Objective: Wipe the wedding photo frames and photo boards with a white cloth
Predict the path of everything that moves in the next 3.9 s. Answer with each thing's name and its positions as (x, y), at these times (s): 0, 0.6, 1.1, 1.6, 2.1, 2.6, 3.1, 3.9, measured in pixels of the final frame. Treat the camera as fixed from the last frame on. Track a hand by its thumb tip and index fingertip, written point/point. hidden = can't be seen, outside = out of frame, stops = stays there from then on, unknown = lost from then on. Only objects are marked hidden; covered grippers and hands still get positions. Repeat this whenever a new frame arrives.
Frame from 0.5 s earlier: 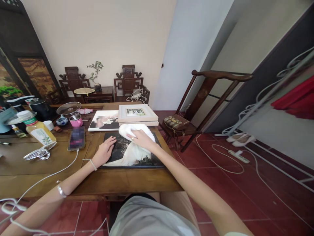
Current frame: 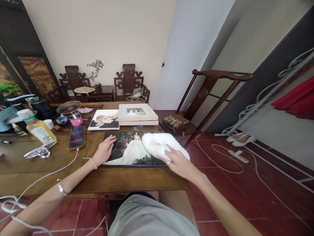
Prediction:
white fluffy cloth: (164, 146) (154, 133) (165, 158) (156, 139) (167, 164) (154, 135) (160, 161) (152, 142)
right hand: (163, 157)/(163, 161) (148, 136)/(150, 139) (159, 171)/(160, 176) (149, 143)/(150, 146) (167, 178)/(162, 183) (147, 140)/(148, 143) (158, 178)/(153, 180) (143, 151)/(140, 151)

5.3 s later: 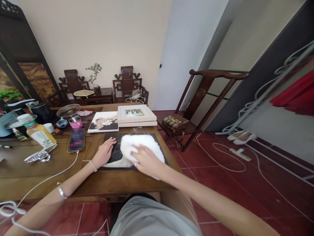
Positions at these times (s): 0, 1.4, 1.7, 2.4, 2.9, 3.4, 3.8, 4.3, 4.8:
white fluffy cloth: (142, 148) (133, 139) (135, 170) (127, 143) (146, 143) (120, 135) (146, 134) (157, 150) (154, 135)
left hand: (113, 146)/(118, 143) (113, 145)/(116, 140) (113, 145)/(117, 141) (106, 137)/(110, 133) (115, 145)/(117, 139) (115, 147)/(120, 143) stops
right hand: (133, 161)/(129, 157) (126, 151)/(122, 149) (129, 197)/(126, 191) (121, 157)/(116, 156) (139, 150)/(141, 152) (110, 132)/(113, 136) (138, 132)/(139, 136) (162, 162)/(153, 161) (158, 146)/(147, 145)

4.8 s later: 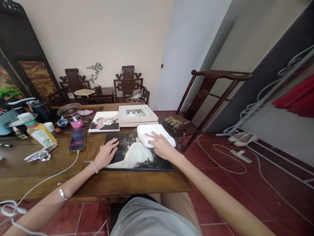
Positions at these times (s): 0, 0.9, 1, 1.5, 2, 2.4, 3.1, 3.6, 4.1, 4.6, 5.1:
white fluffy cloth: (155, 135) (153, 132) (155, 133) (166, 164) (153, 132) (162, 166) (147, 141) (142, 144) (142, 156) (133, 136) (137, 159)
right hand: (160, 147)/(148, 145) (154, 143)/(146, 141) (155, 145)/(146, 142) (174, 187)/(156, 184) (152, 143)/(143, 141) (167, 187)/(150, 183) (147, 156)/(136, 153) (142, 158)/(130, 155) (139, 173)/(128, 169) (129, 148)/(120, 144) (136, 178)/(126, 176)

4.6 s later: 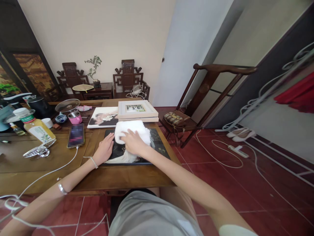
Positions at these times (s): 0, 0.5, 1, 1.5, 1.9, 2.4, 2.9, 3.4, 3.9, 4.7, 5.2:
white fluffy cloth: (132, 132) (136, 154) (132, 134) (145, 147) (129, 128) (143, 128) (160, 151) (155, 130) (163, 154) (150, 136) (150, 140)
right hand: (128, 144)/(120, 140) (135, 173)/(125, 172) (129, 146)/(121, 143) (150, 169)/(136, 169) (127, 136)/(120, 136) (141, 138)/(134, 136) (170, 173)/(155, 174) (158, 141)/(149, 139) (177, 178)/(163, 180) (151, 152)/(140, 149) (160, 156)/(149, 158)

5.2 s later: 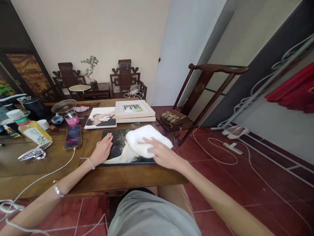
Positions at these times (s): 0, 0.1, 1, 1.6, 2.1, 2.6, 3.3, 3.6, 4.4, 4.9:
white fluffy cloth: (147, 140) (148, 132) (142, 140) (136, 154) (142, 132) (125, 150) (126, 128) (120, 128) (162, 163) (151, 127)
left hand: (112, 143)/(114, 137) (112, 143)/(115, 137) (112, 143)/(115, 137) (111, 143)/(115, 137) (112, 143)/(115, 137) (103, 134)/(107, 129) (114, 144)/(116, 138) stops
right hand: (158, 156)/(147, 158) (151, 145)/(141, 144) (148, 155)/(135, 155) (136, 173)/(126, 173) (138, 142)/(131, 140) (128, 168)/(117, 170) (126, 134)/(118, 135) (119, 134)/(113, 134) (175, 187)/(160, 189) (152, 137)/(144, 136)

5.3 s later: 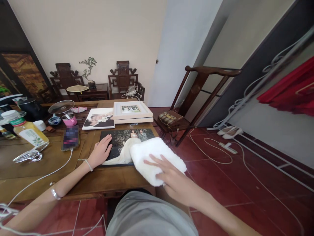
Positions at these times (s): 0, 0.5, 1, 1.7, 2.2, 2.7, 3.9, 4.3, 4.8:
white fluffy cloth: (156, 159) (142, 129) (137, 160) (125, 152) (136, 134) (121, 129) (148, 130) (157, 156) (147, 130)
left hand: (111, 145)/(114, 138) (111, 145)/(114, 138) (111, 145)/(113, 138) (107, 138)/(110, 132) (111, 141)/(113, 136) (113, 145)/(115, 138) stops
right hand: (170, 183)/(155, 186) (140, 139)/(132, 137) (142, 183)/(128, 182) (127, 169)/(116, 171) (136, 142)/(129, 143) (121, 134)/(115, 135) (148, 141)/(140, 138) (166, 177)/(152, 178) (147, 142)/(139, 139)

